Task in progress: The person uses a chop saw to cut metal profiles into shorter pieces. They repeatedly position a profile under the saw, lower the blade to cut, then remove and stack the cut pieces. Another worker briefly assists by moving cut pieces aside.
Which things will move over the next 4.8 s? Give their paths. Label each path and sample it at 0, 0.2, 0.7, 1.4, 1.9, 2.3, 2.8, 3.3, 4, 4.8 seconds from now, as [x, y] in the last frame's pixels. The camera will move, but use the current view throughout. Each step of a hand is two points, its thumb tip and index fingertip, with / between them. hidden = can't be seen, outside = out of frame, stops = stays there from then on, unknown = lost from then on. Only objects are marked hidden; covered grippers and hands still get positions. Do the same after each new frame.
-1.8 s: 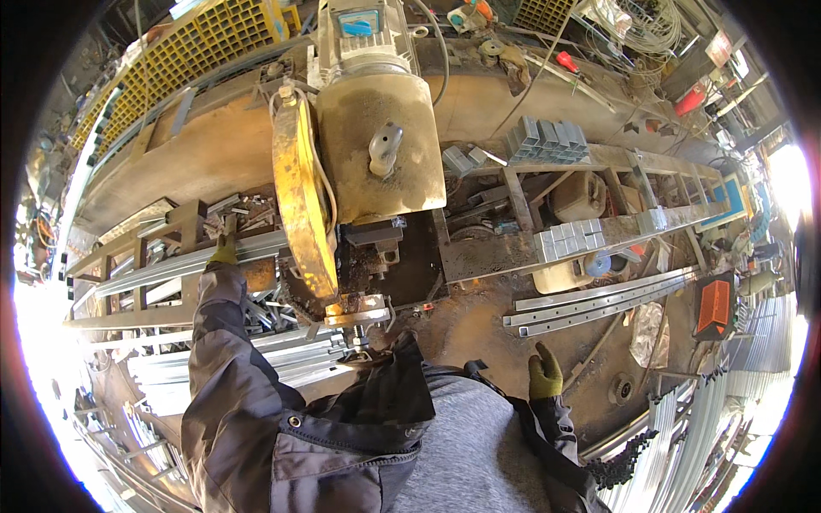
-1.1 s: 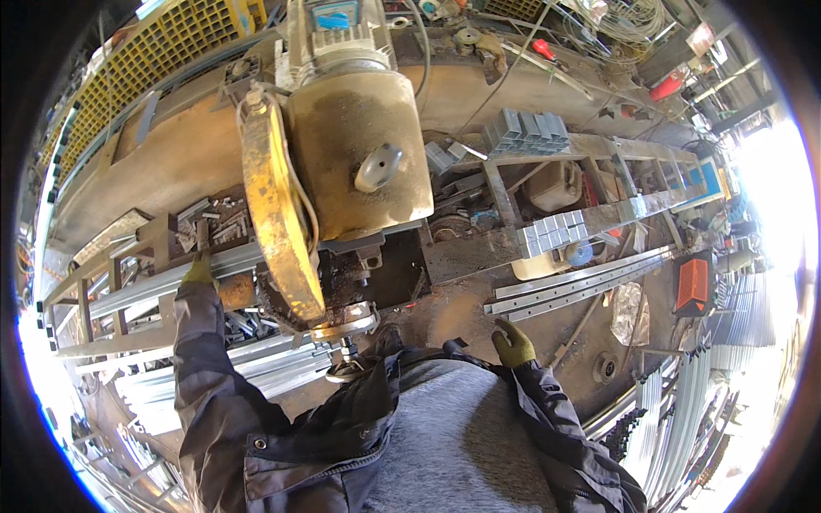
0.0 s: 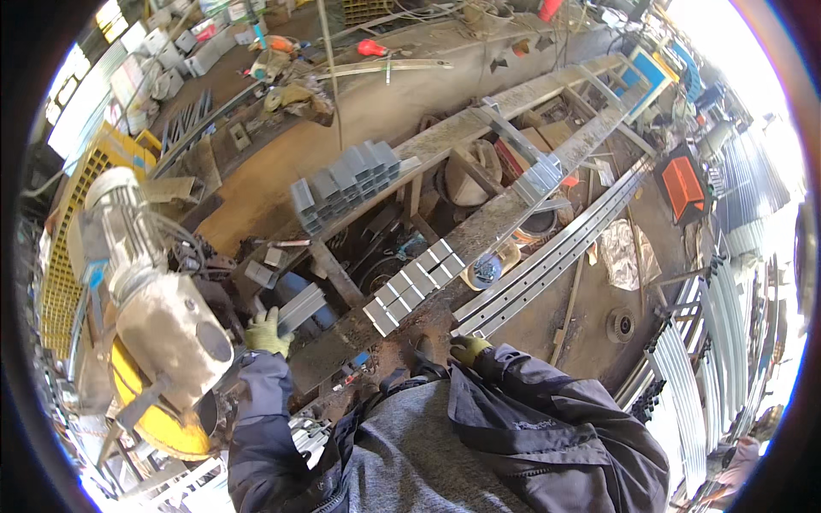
bundle of long galvanized metal profiles: [241, 362] [245, 348] [321, 278] [362, 252] [376, 242] [363, 255] [340, 278] [356, 269] [323, 265] [323, 265]
left hand: [291, 339]/[272, 309] [310, 321]/[295, 291] [383, 265]/[378, 225] [415, 239]/[420, 209] [427, 226]/[426, 193] [401, 222]/[394, 215] [344, 315]/[323, 280] [359, 312]/[347, 283] [301, 462]/[292, 459] [298, 463]/[287, 458]
right hand: [447, 351]/[448, 341] [467, 356]/[469, 349] [480, 336]/[482, 333] [479, 336]/[482, 336] [489, 350]/[492, 350] [483, 340]/[484, 341] [481, 345]/[484, 343] [470, 332]/[471, 333] [377, 364]/[356, 347] [379, 357]/[360, 338]

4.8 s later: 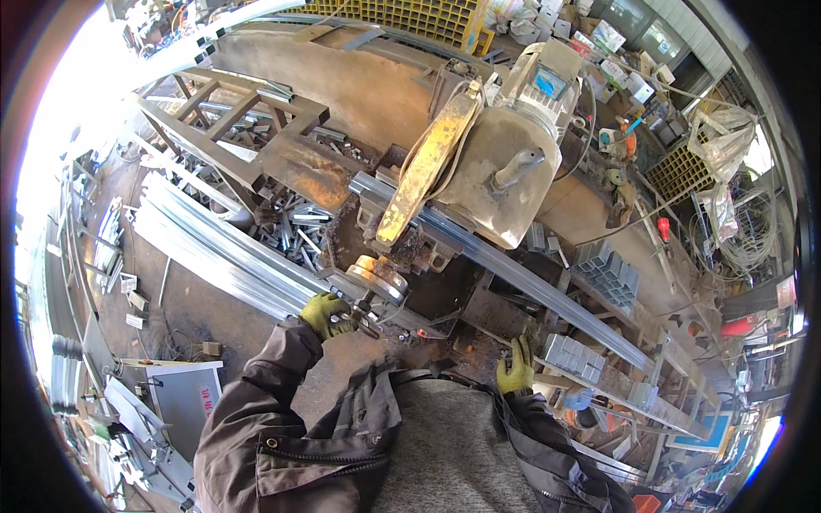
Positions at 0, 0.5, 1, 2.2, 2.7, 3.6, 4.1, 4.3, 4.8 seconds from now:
left hand: [352, 325]/[348, 311] [365, 328]/[362, 317] [365, 328]/[359, 312] [362, 298]/[347, 288] [351, 299]/[345, 286] stops

